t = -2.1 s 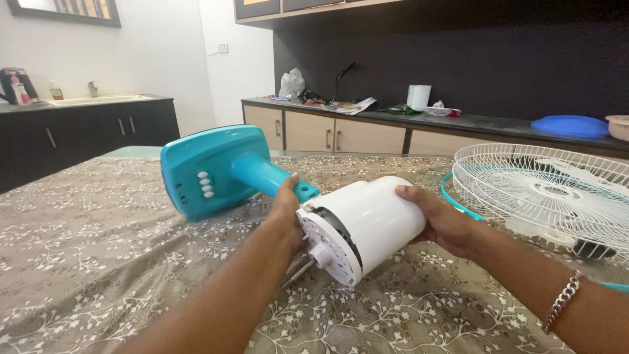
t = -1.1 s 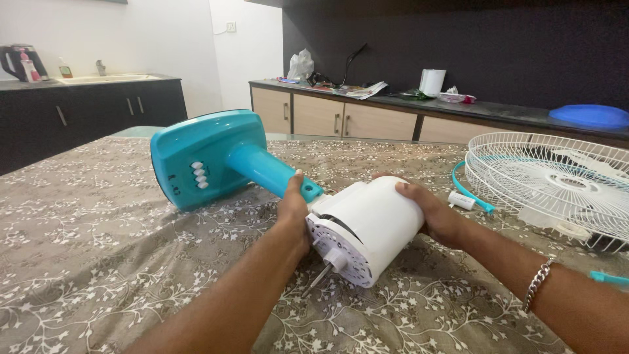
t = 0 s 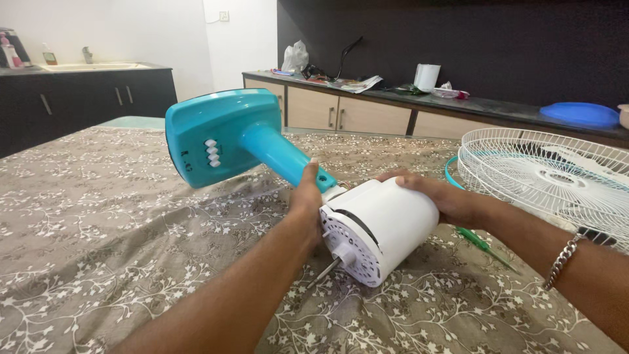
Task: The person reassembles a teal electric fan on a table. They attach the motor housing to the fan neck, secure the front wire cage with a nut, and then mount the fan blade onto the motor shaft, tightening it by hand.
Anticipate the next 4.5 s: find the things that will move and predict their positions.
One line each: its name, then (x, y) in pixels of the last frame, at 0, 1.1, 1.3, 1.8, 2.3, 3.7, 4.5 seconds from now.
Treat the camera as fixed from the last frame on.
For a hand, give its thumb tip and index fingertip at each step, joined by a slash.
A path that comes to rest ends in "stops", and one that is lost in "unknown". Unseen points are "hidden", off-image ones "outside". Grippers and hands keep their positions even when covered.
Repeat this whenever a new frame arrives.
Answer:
teal fan base and neck: (251, 141) (232, 145) (249, 121) (255, 110) (242, 155) (207, 159) (186, 191)
white motor housing: (381, 226) (374, 218) (376, 219) (381, 229) (369, 228) (389, 176) (395, 207)
left hand: (312, 160)/(317, 184) (324, 171)/(332, 184) (337, 167)/(342, 179) (330, 155)/(340, 177) (306, 171)/(331, 192) (343, 206)/(333, 148) (368, 227)/(357, 152)
right hand: (400, 178)/(381, 180) (370, 178)/(363, 168) (376, 181)/(361, 168) (401, 188)/(377, 177) (386, 180)/(371, 184) (420, 224)/(415, 135) (407, 221)/(424, 169)

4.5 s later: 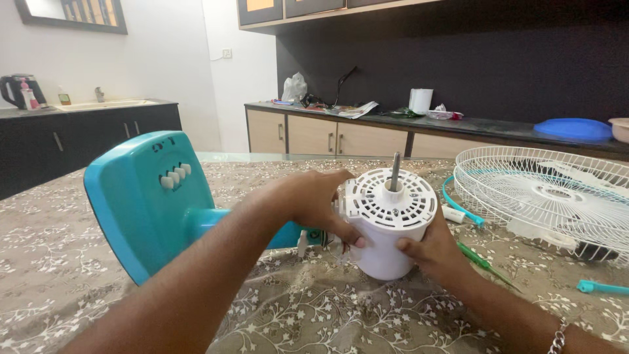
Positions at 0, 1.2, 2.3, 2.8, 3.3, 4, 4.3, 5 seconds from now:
teal fan base and neck: (187, 221) (187, 223) (186, 223) (188, 231) (184, 241) (187, 226) stops
white motor housing: (388, 228) (388, 230) (384, 224) (384, 230) (383, 229) (375, 227) (377, 225) (381, 222)
left hand: (361, 249)/(349, 177) (403, 249)/(401, 150) (351, 230)/(345, 175) (360, 227)/(342, 193) (370, 224)/(351, 174) (355, 228)/(339, 178) (360, 207)/(342, 181) (391, 216)/(372, 164)
right hand: (400, 241)/(415, 190) (390, 240)/(410, 183) (387, 236)/(414, 182) (377, 225)/(375, 195) (381, 220)/(379, 193) (369, 211)/(365, 191) (390, 203)/(387, 190) (372, 248)/(400, 201)

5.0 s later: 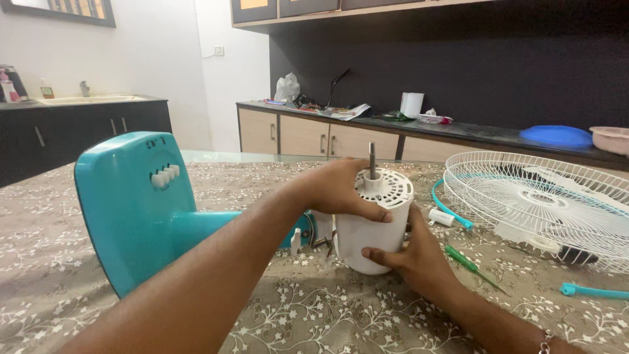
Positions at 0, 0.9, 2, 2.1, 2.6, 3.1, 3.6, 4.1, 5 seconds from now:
teal fan base and neck: (177, 231) (144, 251) (147, 254) (146, 253) (146, 249) (157, 252) (156, 252) (150, 262) (178, 249)
white motor housing: (374, 226) (368, 235) (365, 237) (367, 237) (368, 237) (374, 235) (376, 215) (367, 218) (398, 232)
left hand: (383, 220)/(365, 169) (364, 229)/(345, 176) (336, 231)/(332, 197) (337, 232)/(332, 194) (355, 247)/(337, 177) (376, 246)/(359, 171) (373, 252)/(363, 170) (352, 258)/(336, 182) (383, 235)/(370, 195)
right hand: (364, 252)/(391, 206) (359, 261)/(385, 202) (359, 266)/(387, 215) (358, 266)/(387, 212) (361, 266)/(390, 214) (365, 268)/(415, 198) (360, 260)/(403, 193) (355, 259)/(388, 199) (388, 247)/(422, 196)

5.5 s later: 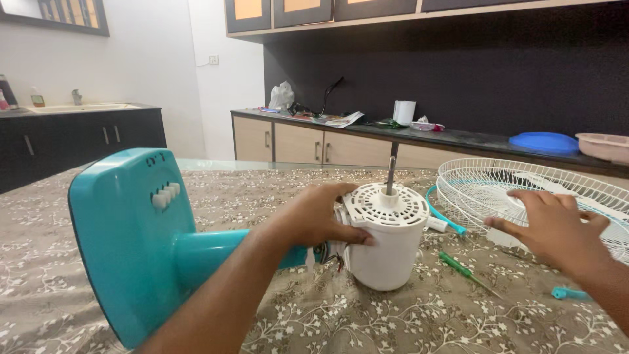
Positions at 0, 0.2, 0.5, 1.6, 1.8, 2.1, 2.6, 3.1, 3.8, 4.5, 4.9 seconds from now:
teal fan base and neck: (177, 258) (187, 252) (190, 248) (164, 251) (133, 218) stops
white wire fan cage: (526, 201) (531, 204) (534, 193) (384, 188) (380, 192) (377, 201) (383, 193) (383, 203) stops
left hand: (370, 249)/(355, 191) (362, 253)/(360, 192) (363, 252)/(351, 191) (310, 225)/(315, 213) (265, 207)/(267, 199) (223, 155)/(240, 172) (243, 153)/(258, 158) (240, 178)/(247, 189) (249, 167)/(254, 177) (262, 134)/(239, 135) (191, 171)/(192, 186)
right hand: (486, 224)/(510, 203) (514, 237)/(524, 229) (528, 216)/(533, 212) (569, 264)/(554, 251) (562, 271)/(545, 262) (566, 263)/(553, 259) (572, 237)/(568, 235) (577, 236)/(568, 230) (596, 252)/(577, 246) (444, 142)/(430, 125) (378, 174)/(370, 179)

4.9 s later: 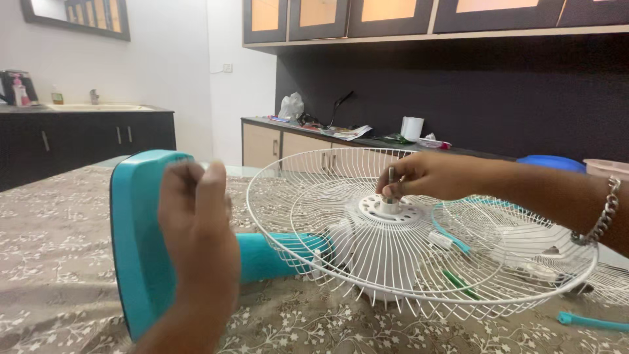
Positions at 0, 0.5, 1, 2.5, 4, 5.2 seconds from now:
teal fan base and neck: (157, 251) (188, 262) (184, 224) (189, 235) stops
white motor housing: (387, 256) (385, 258) (363, 214) (376, 240) (379, 234) (380, 232)
white wire fan cage: (389, 213) (387, 215) (369, 204) (378, 230) (378, 226) (379, 225)
white plastic lock nut: (539, 270) (539, 270) (539, 270) (539, 270) (539, 270) (465, 162)
left hand: (213, 179)/(212, 194) (216, 239)/(245, 263) (219, 211)/(252, 213) (383, 223)/(376, 210) (385, 216)/(373, 217) (382, 215)/(372, 214)
right hand: (385, 190)/(377, 194) (388, 190)/(382, 193) (372, 179)/(366, 176) (385, 212)/(386, 199) (524, 251)/(534, 249) (474, 172)/(465, 166)

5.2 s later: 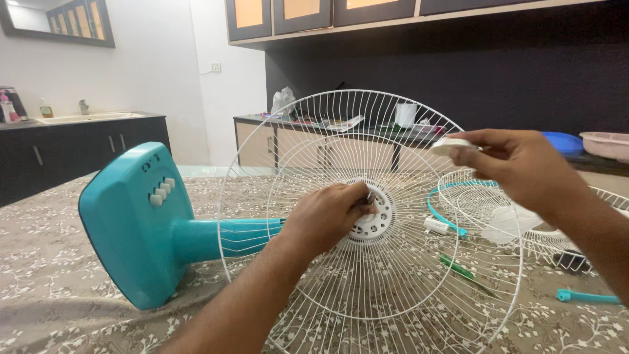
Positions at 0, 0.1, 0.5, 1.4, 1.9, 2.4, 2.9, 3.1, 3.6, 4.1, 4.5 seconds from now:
white motor housing: (369, 224) (370, 225) (367, 235) (362, 235) (360, 242) (360, 241) stops
white plastic lock nut: (452, 147) (413, 155) (369, 190) (361, 210) (360, 207) (359, 206) (358, 205) (357, 203) stops
left hand: (372, 206)/(362, 206) (371, 206)/(362, 205) (367, 209)/(361, 201) (364, 252)/(363, 185) (373, 251)/(364, 174) (377, 237)/(360, 183) (374, 228)/(360, 183) (371, 227)/(361, 178) (369, 228)/(358, 178) (372, 225)/(354, 182) (362, 228)/(350, 173)
right hand: (464, 156)/(455, 150) (425, 165)/(416, 156) (375, 215)/(365, 194) (376, 205)/(372, 195) (370, 200)/(368, 189) (370, 197)/(369, 186) (369, 197)/(366, 187) stops

